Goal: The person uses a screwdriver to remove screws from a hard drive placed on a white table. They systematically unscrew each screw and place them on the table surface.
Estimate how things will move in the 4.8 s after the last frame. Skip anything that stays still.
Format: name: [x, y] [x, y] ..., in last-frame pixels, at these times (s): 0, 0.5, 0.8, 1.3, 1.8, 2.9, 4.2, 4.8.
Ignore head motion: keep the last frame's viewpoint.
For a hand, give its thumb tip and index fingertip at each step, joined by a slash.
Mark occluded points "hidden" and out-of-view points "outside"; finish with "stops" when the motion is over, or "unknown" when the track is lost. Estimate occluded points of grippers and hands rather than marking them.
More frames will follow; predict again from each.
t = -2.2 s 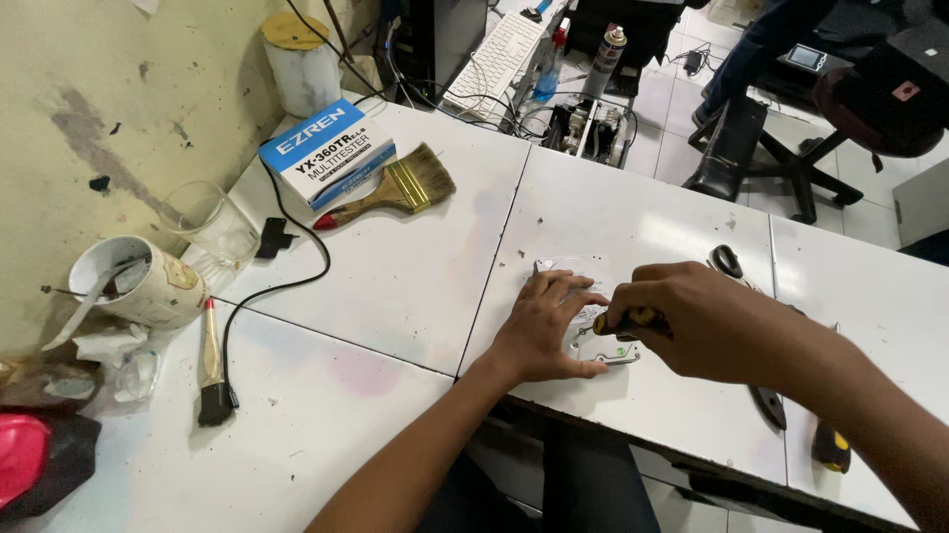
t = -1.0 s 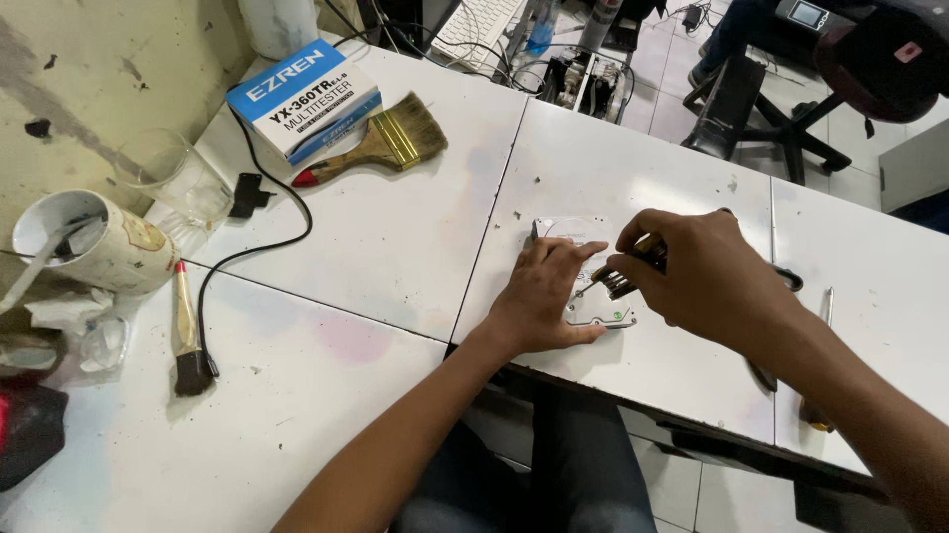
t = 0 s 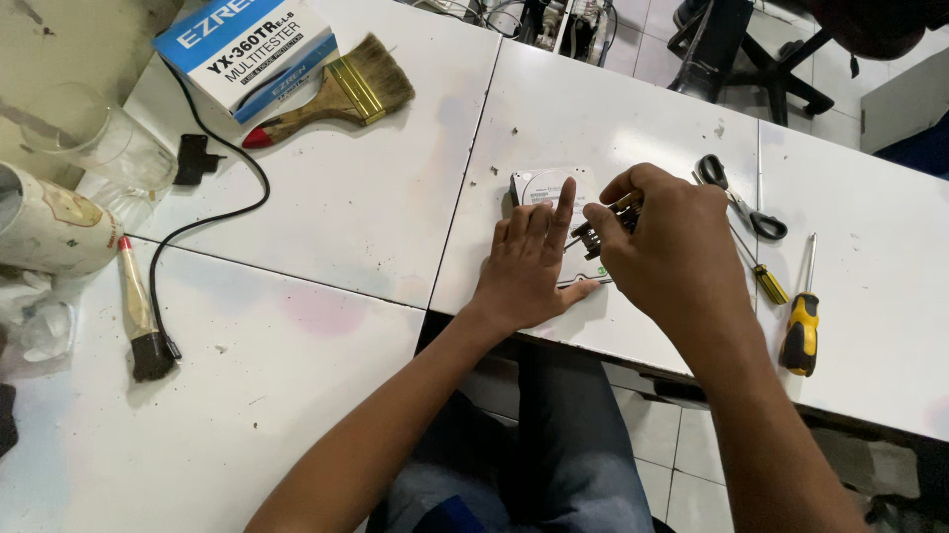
yellow and black folding screwdriver set: [611, 225] [706, 218] [686, 214] [649, 230] [649, 230] [643, 273] [663, 279] [657, 281]
left hand: [600, 288]/[570, 186] [596, 293]/[583, 191] [560, 220]/[552, 166] [499, 188]/[491, 179] [496, 170]/[490, 174] [524, 216]/[529, 216] [557, 232]/[560, 229] [568, 237]/[569, 230]
right hand: [591, 209]/[606, 210] [693, 210]/[693, 206] [690, 219]/[693, 206] [649, 242]/[652, 231] [648, 243]/[652, 233] [662, 290]/[665, 285] [704, 270]/[693, 272] [704, 266]/[687, 279]

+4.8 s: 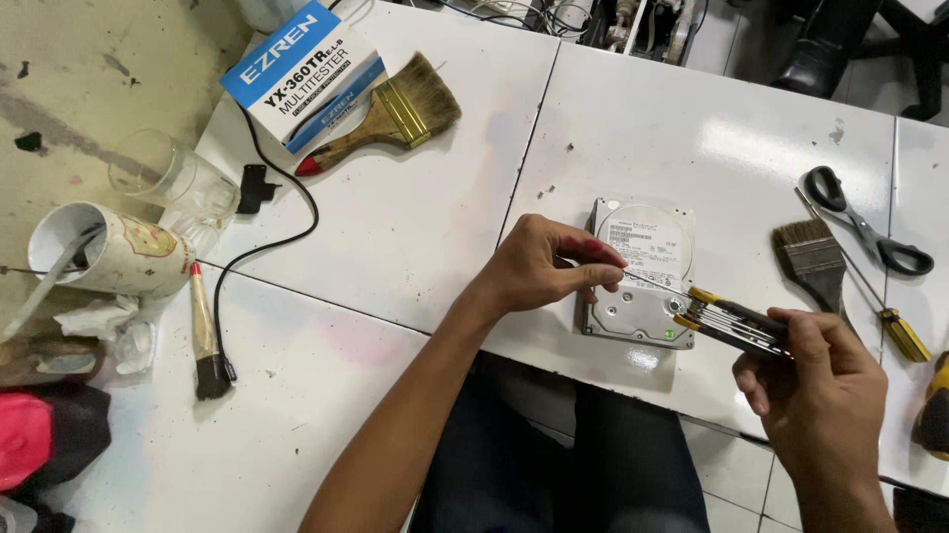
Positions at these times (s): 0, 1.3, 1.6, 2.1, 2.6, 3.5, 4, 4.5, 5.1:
yellow and black folding screwdriver set: [737, 326] [721, 272] [721, 272] [721, 272] [721, 272] [721, 272] [721, 272] [774, 287] [748, 350]
small metal screw: [624, 272] [652, 289] [657, 295] hidden hidden [611, 308] stops
left hand: [620, 278]/[622, 268] [649, 296]/[648, 285] [650, 297]/[647, 292] [620, 278]/[620, 249] [603, 253]/[602, 249] [600, 253]/[601, 247] [606, 274]/[608, 251] [610, 293]/[617, 251] [608, 286]/[615, 250]
right hand: [800, 316]/[776, 328] [659, 298]/[651, 289] [662, 297]/[654, 295] [645, 305]/[642, 302] [622, 316]/[613, 305] [638, 323]/[610, 309] [731, 299]/[730, 273] [813, 308]/[794, 271] [752, 341]/[747, 332]

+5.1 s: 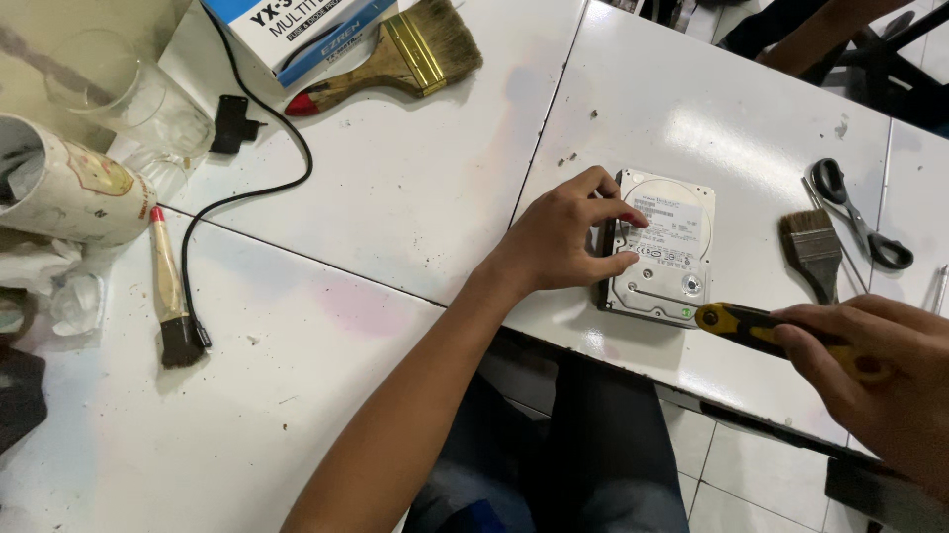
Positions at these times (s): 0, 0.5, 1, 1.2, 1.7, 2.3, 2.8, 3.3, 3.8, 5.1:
yellow and black folding screwdriver set: [778, 335] [770, 320] [719, 269] [724, 263] [714, 257] [706, 219] [728, 265] [722, 263] [733, 259] [724, 239]
left hand: [633, 263]/[642, 226] [633, 260]/[642, 226] [690, 307]/[706, 246] [718, 298]/[723, 234] [722, 288]/[722, 250] [709, 266]/[719, 149] [701, 319]/[732, 202] [707, 314]/[750, 204] [730, 311]/[744, 210] [716, 285]/[731, 193]
right hand: [784, 326]/[777, 317] [769, 308]/[771, 301] [729, 199]/[769, 205] [712, 209]/[772, 184] [716, 266]/[730, 231] [741, 295]/[695, 215] [731, 278]/[694, 245] [739, 281]/[721, 242] [720, 279]/[717, 235] [728, 301]/[705, 201]

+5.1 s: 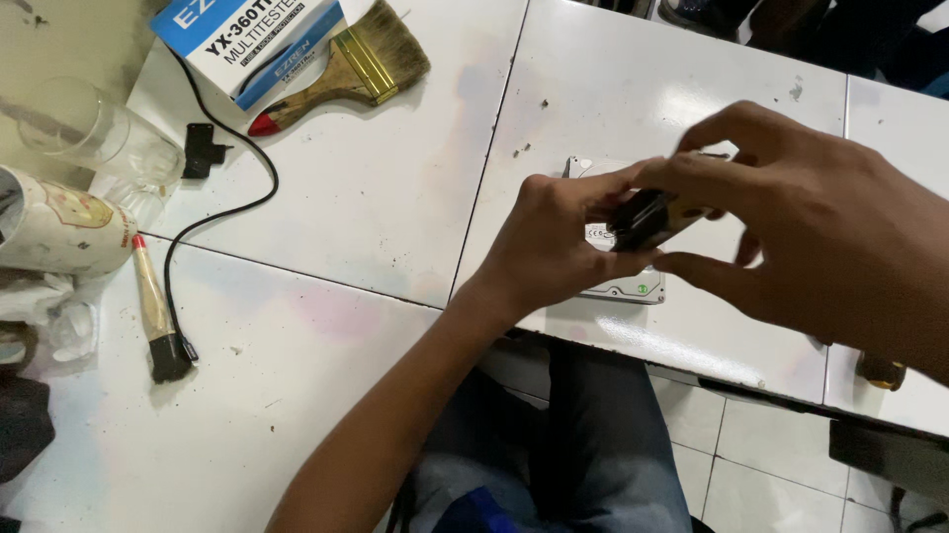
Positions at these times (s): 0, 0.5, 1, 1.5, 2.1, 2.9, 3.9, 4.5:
yellow and black folding screwdriver set: [660, 210] [629, 217] [661, 243] [667, 237] [661, 237] [655, 233] [779, 201] [797, 212]
left hand: [660, 255]/[661, 165] [638, 263]/[647, 119] [658, 282]/[675, 153] [674, 282]/[683, 150] [648, 263]/[682, 154] [649, 286]/[665, 133] [570, 272]/[573, 263] [575, 283]/[575, 273]
right hand: [671, 269]/[638, 175] [705, 248]/[617, 189] [652, 242]/[655, 228] [646, 191]/[763, 227] [641, 253]/[656, 213] [693, 262]/[653, 201] [802, 216]/[821, 186] [826, 230]/[858, 204]

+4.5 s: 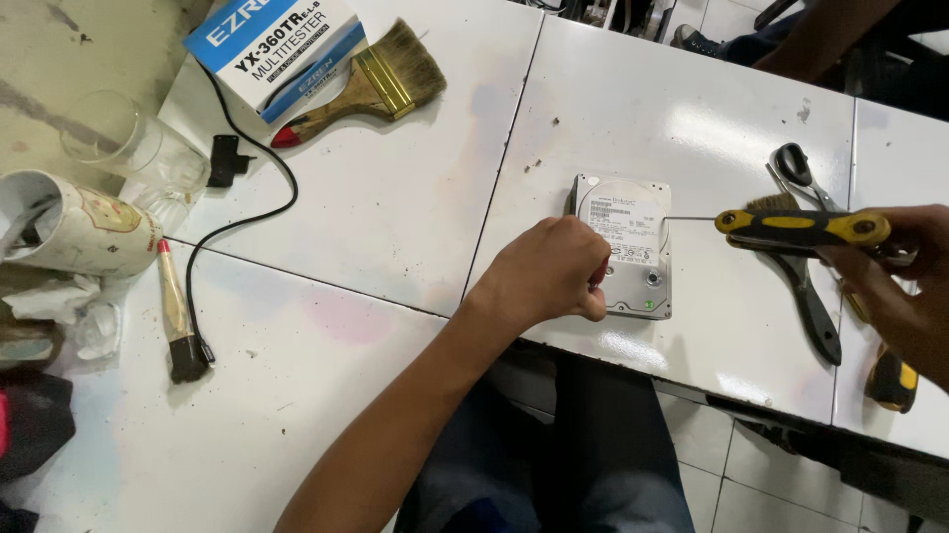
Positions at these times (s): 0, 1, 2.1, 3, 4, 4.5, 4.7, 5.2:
yellow and black folding screwdriver set: [801, 231] [676, 292] stops
left hand: [583, 295]/[582, 285] [603, 240]/[595, 238] [594, 227]/[594, 222] [594, 237]/[594, 235] [595, 234]/[597, 233] [594, 240]/[596, 238] [603, 249]/[596, 242] [604, 253]/[599, 246]
right hand: [830, 249]/[862, 224] [611, 298]/[600, 285] [594, 307]/[607, 291] [617, 296]/[614, 290] [617, 298]/[627, 292] [679, 269]/[684, 260] [691, 271]/[688, 261] [690, 262]/[684, 256]

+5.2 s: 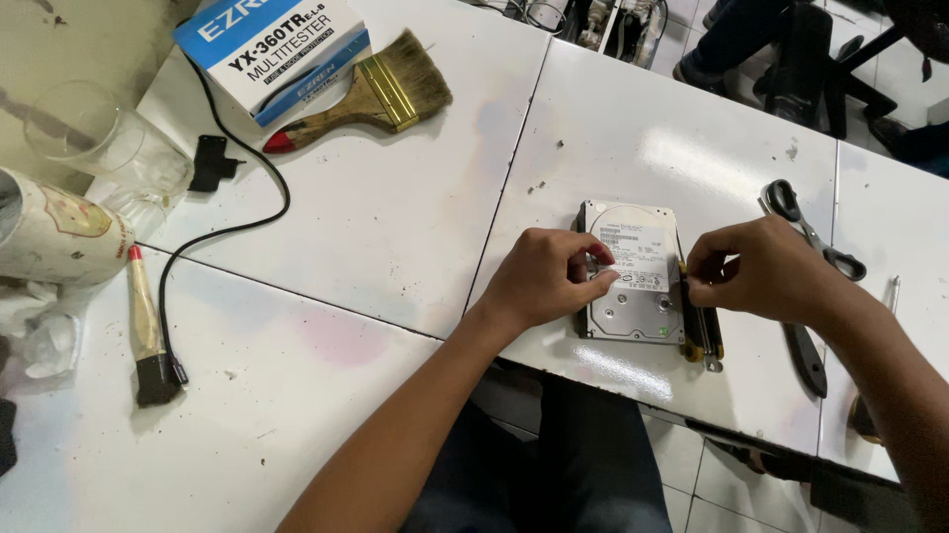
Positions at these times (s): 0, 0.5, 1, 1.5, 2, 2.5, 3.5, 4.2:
yellow and black folding screwdriver set: [701, 321] [701, 321] [701, 321] [701, 321] [701, 321] [707, 308] [854, 327] [839, 316]
left hand: [611, 278]/[605, 271] [610, 278]/[605, 270] [611, 277]/[605, 269] [612, 277]/[605, 270] [610, 279]/[606, 270] [669, 334]/[660, 280] [670, 337]/[681, 280] [673, 335]/[674, 276]
right hand: [692, 290]/[685, 284] [682, 292]/[679, 288] [684, 286]/[679, 281] [686, 289]/[682, 283] [705, 269]/[708, 256] [688, 341]/[702, 315] [828, 327]/[828, 316] [810, 321]/[810, 301]

